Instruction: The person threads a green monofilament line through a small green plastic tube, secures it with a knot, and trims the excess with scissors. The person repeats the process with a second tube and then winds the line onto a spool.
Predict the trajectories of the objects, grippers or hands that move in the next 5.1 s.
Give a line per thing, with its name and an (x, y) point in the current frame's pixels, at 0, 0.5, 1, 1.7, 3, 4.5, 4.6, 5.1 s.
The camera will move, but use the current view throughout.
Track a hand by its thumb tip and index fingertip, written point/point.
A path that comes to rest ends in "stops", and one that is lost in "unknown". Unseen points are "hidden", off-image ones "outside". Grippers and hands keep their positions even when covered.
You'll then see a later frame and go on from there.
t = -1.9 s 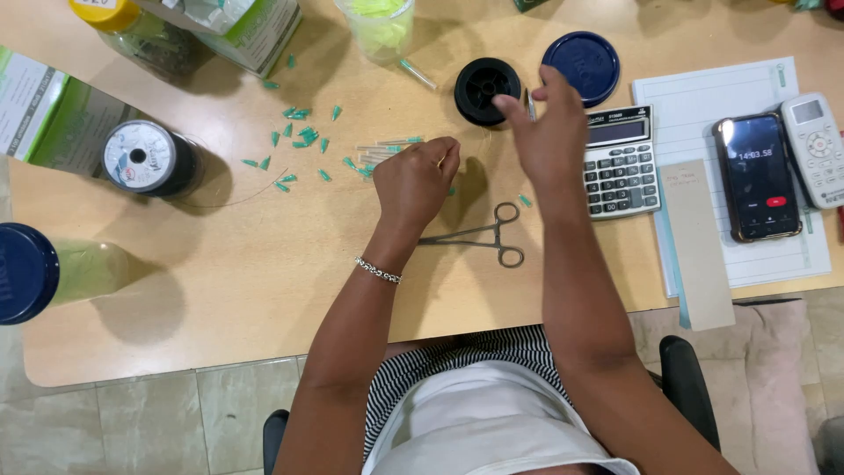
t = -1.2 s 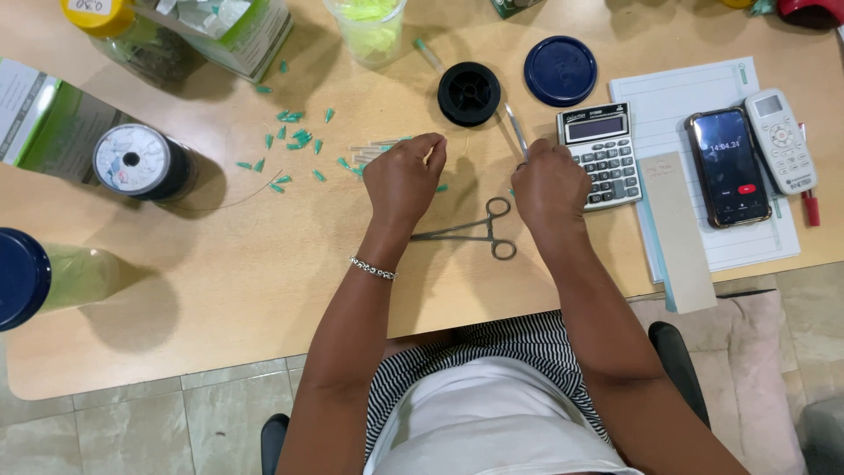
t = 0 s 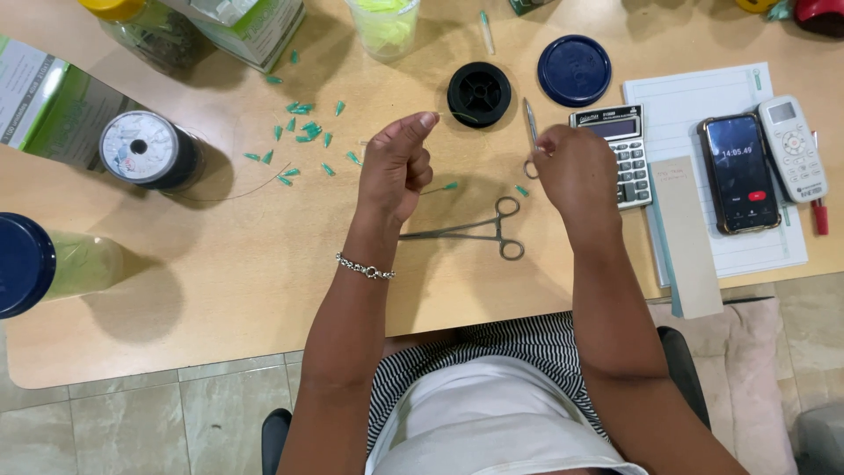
small steel scissors: (531, 132) (529, 125) (525, 114) stops
needle with green plastic hub: (448, 187) (448, 187) (435, 162) (411, 120) (395, 112) (388, 110) (379, 108) (394, 112)
green monofilament line: (459, 115) (457, 125) (496, 101) hidden (434, 144) (420, 129) (406, 130) (427, 132)
left hand: (432, 118)/(434, 114) (448, 132)/(450, 130) (437, 185)/(436, 199) (414, 127)/(412, 107) (402, 117)/(397, 104) (394, 115)/(386, 100) (386, 111)/(372, 95) (403, 116)/(389, 97)
right hand: (538, 154)/(541, 146) (466, 112)/(466, 111) (574, 63)/(578, 58) (519, 104)/(520, 103) (457, 141)/(454, 145) (433, 147)/(444, 117) (442, 144)/(447, 129) (435, 142)/(445, 143)

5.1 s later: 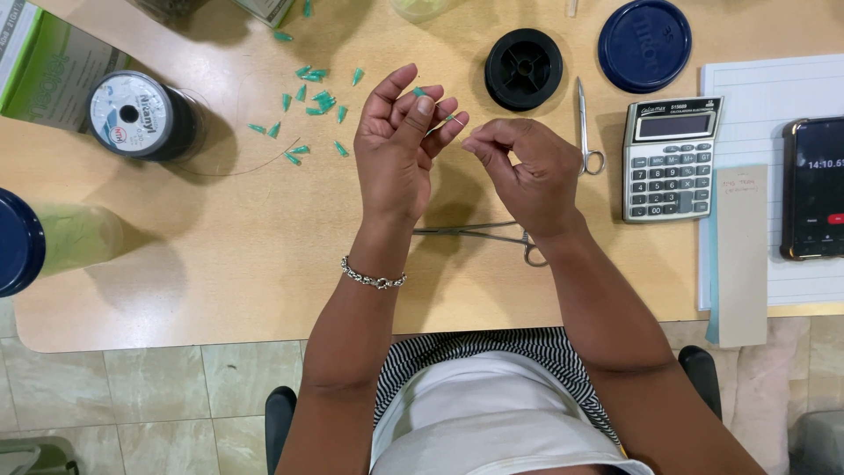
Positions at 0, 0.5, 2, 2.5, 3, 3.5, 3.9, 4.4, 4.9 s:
needle with green plastic hub: (419, 94) (403, 88) (492, 144) (490, 141) (498, 147) stops
green monofilament line: (456, 123) (459, 136) (624, 63) (525, 91) (547, 81) (522, 97) (518, 99) (526, 89) (532, 87)
left hand: (429, 101)/(414, 74) (408, 94)/(392, 68) (492, 147)/(483, 97) (490, 150)/(493, 134) (497, 157)/(500, 141) stops
right hand: (466, 138)/(476, 140) (472, 134)/(482, 134) (705, 41)/(690, 48) (565, 71)/(560, 82) (595, 60)/(600, 67) (515, 110)/(523, 111) (573, 69)/(574, 78) (581, 68)/(583, 74) (590, 63)/(589, 69)

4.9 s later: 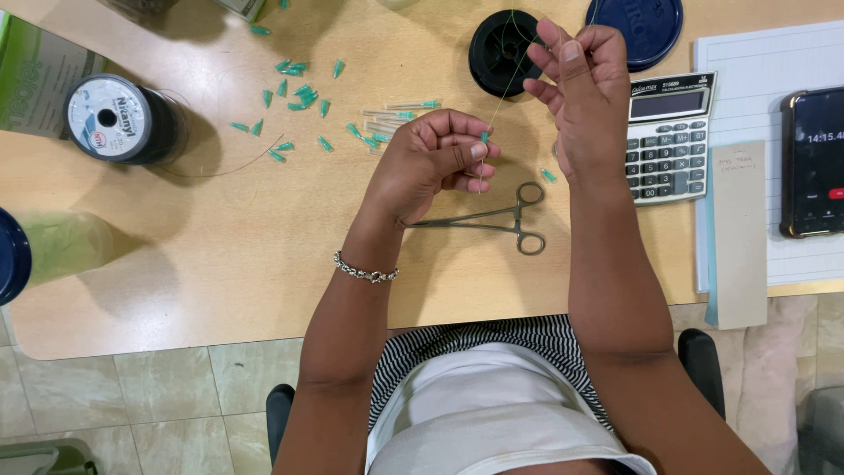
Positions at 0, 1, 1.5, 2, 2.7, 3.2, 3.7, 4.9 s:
small steel scissors: (568, 72) (568, 72) (568, 72) (568, 72) (571, 118) stops
long steel forceps: (483, 220) (483, 220) (483, 220) (483, 220) (483, 220) (476, 234) (488, 234) (396, 146)
needle with green plastic hub: (484, 139) (480, 135) (481, 136) (481, 136) (416, 86) (383, 101) (373, 92) (350, 80)
green monofilament line: (513, 71) (506, 67) (511, 60) (510, 58) (479, 60) (477, 72) (471, 61) (449, 59)
left hand: (484, 150)/(485, 134) (479, 146)/(481, 129) (481, 147)/(482, 131) (480, 146)/(481, 131) (410, 89)/(408, 75) (373, 100)/(367, 95) (363, 91)/(355, 90) (340, 84)/(337, 83)
right hand: (571, 43)/(572, 50) (487, 115)/(490, 119) (483, 112)/(487, 121) (484, 112)/(486, 120) (569, 151)/(579, 140) (539, 256)/(516, 218) (546, 259)/(542, 230) (402, 229)/(417, 217)

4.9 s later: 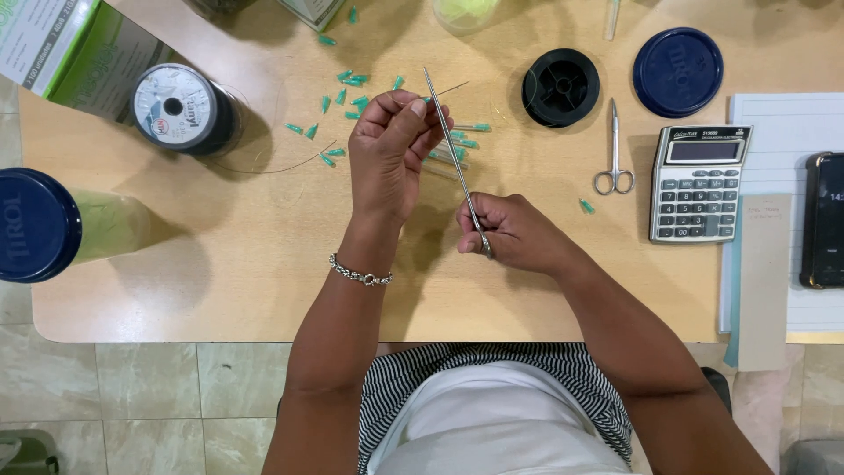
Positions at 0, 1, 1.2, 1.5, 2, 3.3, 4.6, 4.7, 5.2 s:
long steel forceps: (458, 165) (450, 162) (460, 167) (472, 180) (490, 241) (510, 247) stops
needle with green plastic hub: (429, 99) (430, 102) (433, 105) (434, 106) (448, 108) hidden hidden hidden hidden
green monofilament line: (527, 90) (524, 92) (525, 89) (529, 93) (539, 101) hidden (556, 107) (551, 102) (545, 121)
left hand: (419, 101)/(414, 100) (419, 105)/(420, 111) (423, 110)/(425, 112) (427, 109)/(431, 107) (438, 114)/(449, 108) (217, 135)/(221, 138) (516, 150)/(515, 127) (518, 154)/(506, 126) (517, 173)/(513, 166)
right hand: (456, 245)/(467, 234) (449, 238)/(474, 223) (461, 253)/(474, 240) (470, 272)/(475, 242) (530, 283)/(534, 238) outside (555, 169)/(588, 145) (546, 167)/(580, 148) (523, 167)/(558, 144)

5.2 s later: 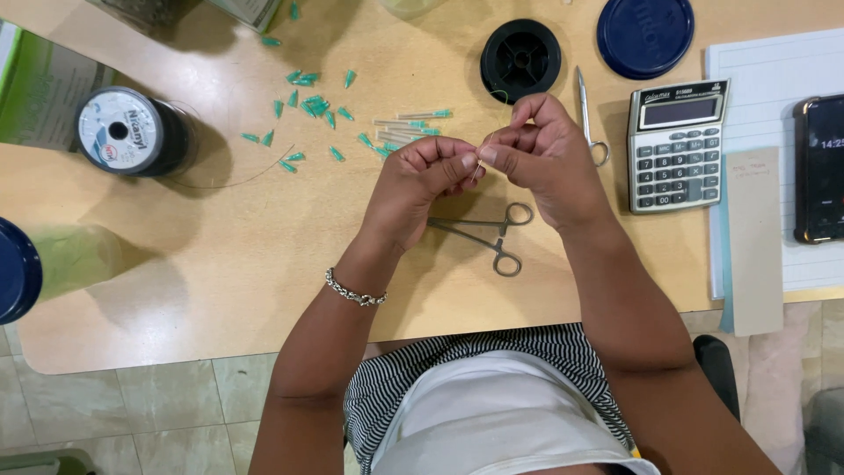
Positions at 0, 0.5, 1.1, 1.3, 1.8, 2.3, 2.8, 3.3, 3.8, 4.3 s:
green monofilament line: (497, 100) (476, 149) (487, 156) (487, 158) (486, 168) stops
left hand: (476, 158)/(472, 150) (481, 175)/(475, 167) (487, 184)/(484, 185) (486, 183)/(484, 183) (483, 180)/(484, 177) (485, 186)/(478, 184) stops
right hand: (479, 151)/(514, 123) (484, 158)/(512, 123) (495, 145)/(521, 119) (495, 144)/(519, 118) (493, 158)/(511, 125) stops

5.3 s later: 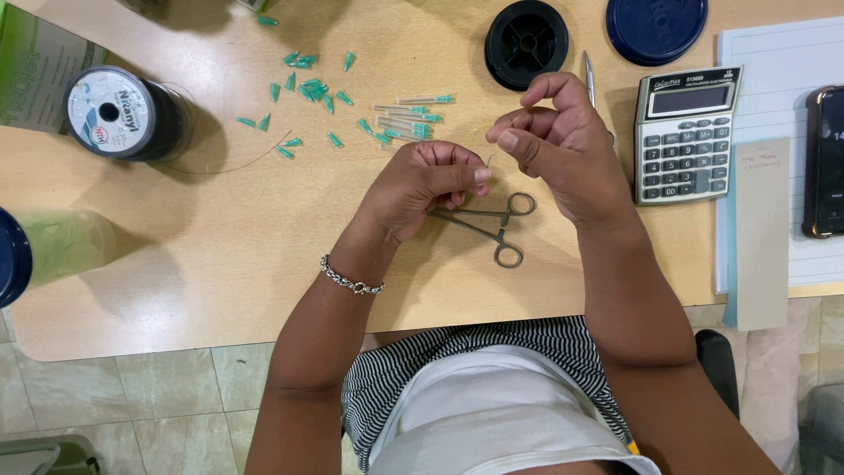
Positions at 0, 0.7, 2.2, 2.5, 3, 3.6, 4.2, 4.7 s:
small steel scissors: (589, 84) (588, 110) stops
long steel forceps: (483, 226) (483, 226) (495, 243) (475, 192) (458, 148) (456, 149) (461, 154) (454, 178)
green monofilament line: (491, 153) (493, 81) (446, 174) (427, 110) (482, 118) (484, 122) (473, 120) (392, 88)
left hand: (488, 175)/(482, 176) (462, 140)/(459, 142) (435, 123)/(435, 126) (433, 120)/(428, 120) (442, 127)/(441, 118) (438, 125)/(434, 112) (438, 124)/(441, 122) (396, 103)/(396, 93)
right hand: (503, 137)/(526, 103) (587, 152)/(594, 137) (550, 266)/(554, 242) (514, 294)/(464, 249) (539, 237)/(456, 233) (527, 237)/(476, 244) (535, 236)/(468, 241) (501, 265)/(471, 254)

